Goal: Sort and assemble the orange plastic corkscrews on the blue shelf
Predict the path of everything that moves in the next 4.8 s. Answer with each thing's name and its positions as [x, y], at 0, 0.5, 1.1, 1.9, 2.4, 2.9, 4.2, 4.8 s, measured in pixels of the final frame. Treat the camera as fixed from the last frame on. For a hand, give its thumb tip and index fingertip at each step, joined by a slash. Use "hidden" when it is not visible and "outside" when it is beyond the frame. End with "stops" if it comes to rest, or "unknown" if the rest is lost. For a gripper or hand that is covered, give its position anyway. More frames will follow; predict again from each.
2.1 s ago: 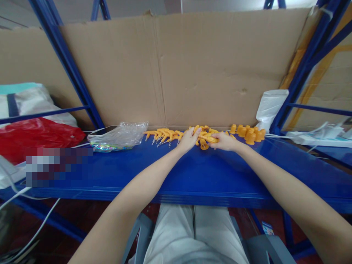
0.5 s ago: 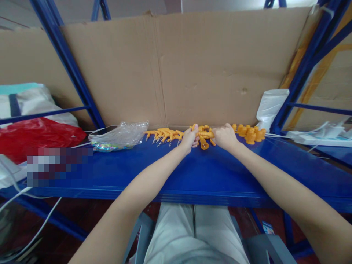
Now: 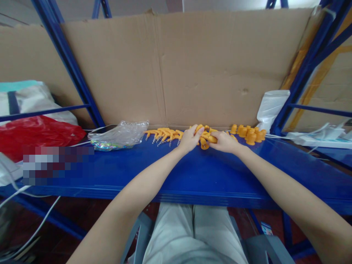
orange T-handle corkscrew: [199, 130] [197, 130] [192, 128] [188, 128] [189, 128] [186, 126] stops
orange corkscrew sleeve: [212, 139] [212, 136] [210, 135] [209, 130] [208, 131] [218, 130] [247, 132] [247, 132]
left hand: [206, 126]/[199, 133] [203, 123]/[200, 132] [194, 121]/[195, 130] [188, 118]/[188, 128] [189, 118]/[190, 127] [187, 119]/[188, 127] [189, 120]/[190, 127] [187, 124]/[185, 126]
right hand: [209, 142]/[210, 142] [211, 138]/[213, 137] [208, 137]/[209, 134] [207, 135]/[211, 129] [209, 134]/[209, 130] [218, 133]/[217, 129] [245, 137]/[242, 137] [244, 136]/[243, 131]

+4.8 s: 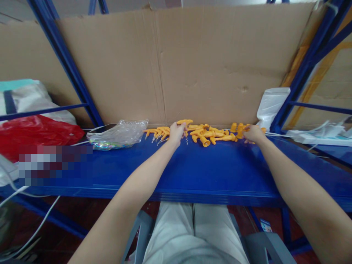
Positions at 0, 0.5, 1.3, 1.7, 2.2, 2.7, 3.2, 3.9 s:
orange T-handle corkscrew: [185, 124] [178, 130] [178, 131] [175, 130] stops
orange corkscrew sleeve: [205, 142] [205, 142] [205, 142] [205, 142] [205, 142] [205, 142] [207, 137] [209, 132]
left hand: [186, 123]/[184, 124] [176, 129]/[175, 127] [183, 134]/[183, 131] [184, 136]/[181, 129] unknown
right hand: [243, 135]/[243, 129] [244, 134]/[240, 132] [243, 134]/[239, 136] [243, 131]/[240, 134] [207, 137]/[208, 137] [200, 145]/[199, 138] [205, 139]/[202, 132] [213, 133]/[211, 131]

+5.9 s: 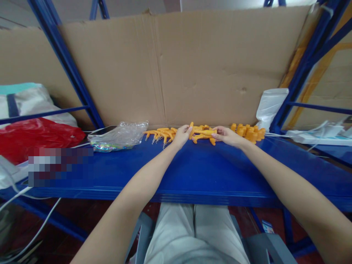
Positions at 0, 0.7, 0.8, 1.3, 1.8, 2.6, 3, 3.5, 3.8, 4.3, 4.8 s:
orange corkscrew sleeve: [210, 132] [211, 127] [211, 126] [211, 134] [211, 136] [212, 133] [222, 131] [240, 126] [243, 129] stops
left hand: [194, 126]/[193, 129] [191, 126]/[192, 129] [192, 125]/[193, 130] [193, 126]/[192, 130] [195, 128]/[193, 132] [194, 128]/[194, 132] [186, 127]/[188, 130] stops
right hand: [209, 134]/[211, 134] [214, 130]/[210, 125] [215, 130]/[210, 124] [210, 138]/[209, 130] [212, 138]/[209, 132] [215, 135]/[213, 132] [222, 134]/[220, 129] [238, 129]/[239, 124] [243, 134]/[243, 131] [245, 138]/[244, 133] [249, 136]/[244, 131]

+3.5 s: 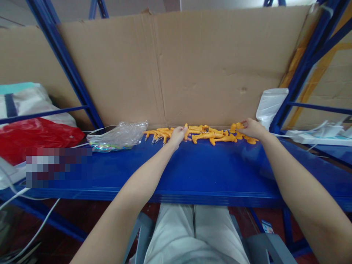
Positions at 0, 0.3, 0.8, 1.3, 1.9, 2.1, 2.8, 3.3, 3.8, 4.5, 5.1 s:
orange T-handle corkscrew: [186, 131] [187, 132] [187, 132] [185, 128] [169, 124] [168, 126] [174, 129] stops
orange corkscrew sleeve: [240, 126] [243, 129] [245, 130] stops
left hand: [187, 127]/[188, 130] [189, 126]/[188, 130] [189, 126]/[188, 131] [188, 127]/[186, 128] [169, 121]/[169, 123] [167, 122]/[167, 124] [176, 132]/[173, 125] [195, 142]/[197, 137] [198, 144]/[200, 147] [198, 143]/[197, 127] [197, 135]/[201, 131]
right hand: [238, 129]/[239, 124] [243, 134]/[243, 131] [245, 138]/[243, 133] [249, 136]/[243, 131] [248, 134]/[243, 128] [248, 131]/[244, 126] [239, 127]/[237, 125] [217, 140]/[213, 135] [212, 139]/[208, 132] [216, 133]/[213, 129] [213, 137]/[210, 134]

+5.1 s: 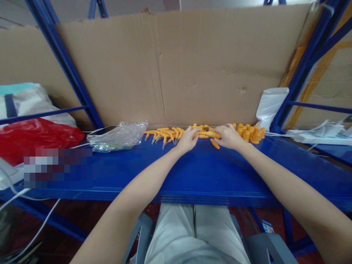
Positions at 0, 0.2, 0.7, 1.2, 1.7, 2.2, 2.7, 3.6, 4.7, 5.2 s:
right hand: [213, 137]/[210, 133] [211, 139]/[210, 136] [211, 136]/[209, 133] [210, 135]/[206, 130] [214, 125]/[212, 131] [214, 127]/[213, 130] [211, 126]/[214, 132] [209, 141]/[211, 139] [206, 138]/[206, 137] [206, 138]/[207, 138]

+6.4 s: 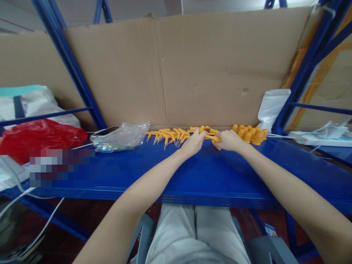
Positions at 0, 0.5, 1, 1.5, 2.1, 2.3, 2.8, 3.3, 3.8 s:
orange corkscrew with sleeve: [210, 137] [208, 137] [207, 137] [204, 135] [204, 135] [204, 135] [204, 134] [204, 135] [202, 133]
left hand: [203, 137]/[207, 135] [201, 137]/[204, 137] [201, 139]/[203, 138] [193, 136]/[196, 134] stops
right hand: [215, 141]/[217, 140] [214, 138]/[215, 139] [214, 137]/[215, 136] [209, 139]/[209, 135] [210, 139]/[209, 132] [209, 138]/[207, 134] [209, 135]/[207, 131] [210, 138]/[209, 134] [215, 137]/[214, 133]

